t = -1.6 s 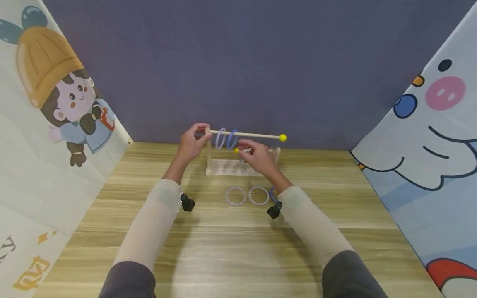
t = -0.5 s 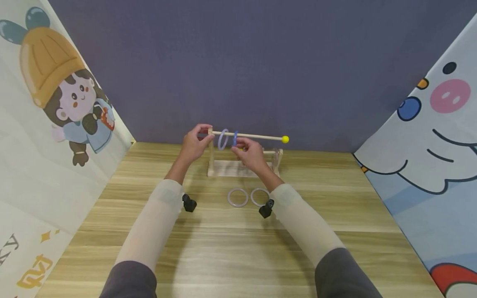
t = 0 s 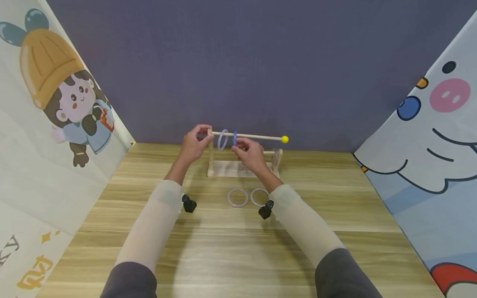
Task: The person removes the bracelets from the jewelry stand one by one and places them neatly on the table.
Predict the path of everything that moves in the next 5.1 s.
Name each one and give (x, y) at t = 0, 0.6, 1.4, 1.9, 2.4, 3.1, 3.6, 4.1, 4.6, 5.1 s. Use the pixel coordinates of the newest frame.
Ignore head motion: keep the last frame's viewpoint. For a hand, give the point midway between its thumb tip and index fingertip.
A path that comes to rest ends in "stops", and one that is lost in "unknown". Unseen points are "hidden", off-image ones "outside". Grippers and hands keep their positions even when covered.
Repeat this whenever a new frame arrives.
blue bracelet: (236, 139) (239, 140) (247, 139) (255, 138) (262, 136) (272, 135) (279, 135) (285, 136) (294, 139) (299, 150)
right hand: (234, 145) (238, 145) (247, 144) (255, 143) (262, 141) (272, 140) (279, 140) (284, 141) (294, 145) (299, 158)

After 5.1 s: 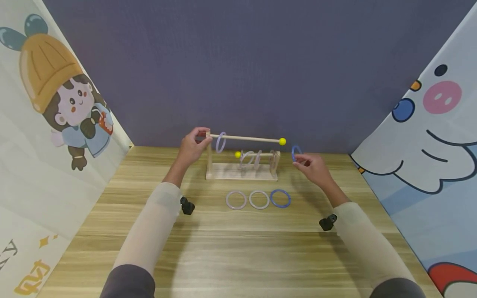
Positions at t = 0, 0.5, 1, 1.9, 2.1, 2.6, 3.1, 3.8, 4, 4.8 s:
blue bracelet: (297, 155) (293, 169) (298, 183) (301, 196) (301, 196) stops
right hand: (296, 162) (296, 178) (300, 191) (303, 206) (303, 206) (304, 207) (303, 206) (291, 185) (287, 180) (270, 163)

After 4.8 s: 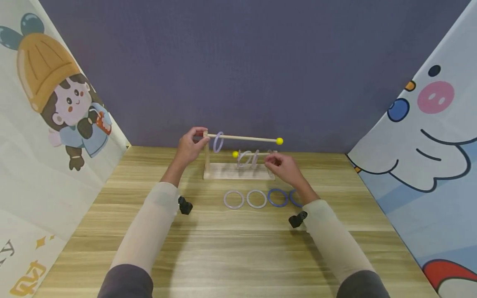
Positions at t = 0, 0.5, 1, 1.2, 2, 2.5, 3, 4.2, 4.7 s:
lavender bracelet: (218, 142) (218, 142) (218, 142) (218, 142) (217, 142) (219, 141) (220, 140) (235, 138) (243, 139)
right hand: (266, 163) (254, 155) (235, 152) (229, 150) (216, 146) (218, 144) (220, 144) (234, 143) (243, 143)

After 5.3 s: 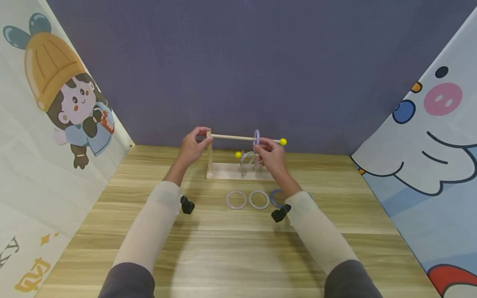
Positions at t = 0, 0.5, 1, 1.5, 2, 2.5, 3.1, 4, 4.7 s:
lavender bracelet: (257, 139) (265, 140) (273, 136) (280, 142) (285, 137) (293, 143) (299, 156) (308, 174) (316, 185)
right hand: (257, 143) (265, 144) (273, 140) (280, 145) (285, 142) (294, 147) (301, 160) (311, 179) (319, 189)

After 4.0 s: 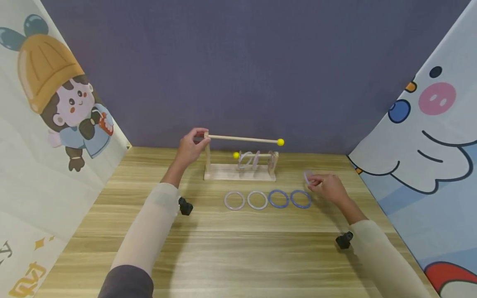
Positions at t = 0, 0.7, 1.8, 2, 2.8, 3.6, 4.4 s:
lavender bracelet: (309, 179) (316, 190) (320, 197) stops
left hand: (210, 134) (210, 134) (210, 134) (210, 134) (209, 139) (210, 149) (210, 151)
right hand: (312, 184) (320, 195) (320, 205) (321, 205) (322, 205) (295, 175) (255, 161)

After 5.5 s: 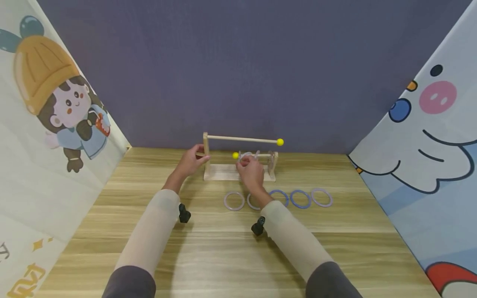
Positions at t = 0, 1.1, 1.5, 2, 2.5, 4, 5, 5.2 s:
gray-beige bracelet: (239, 161) (239, 160) (237, 159) (232, 158) (227, 163) (231, 204) (233, 224) (233, 224)
right hand: (240, 162) (239, 162) (238, 160) (233, 160) (230, 168) (238, 213) (242, 235) (243, 237)

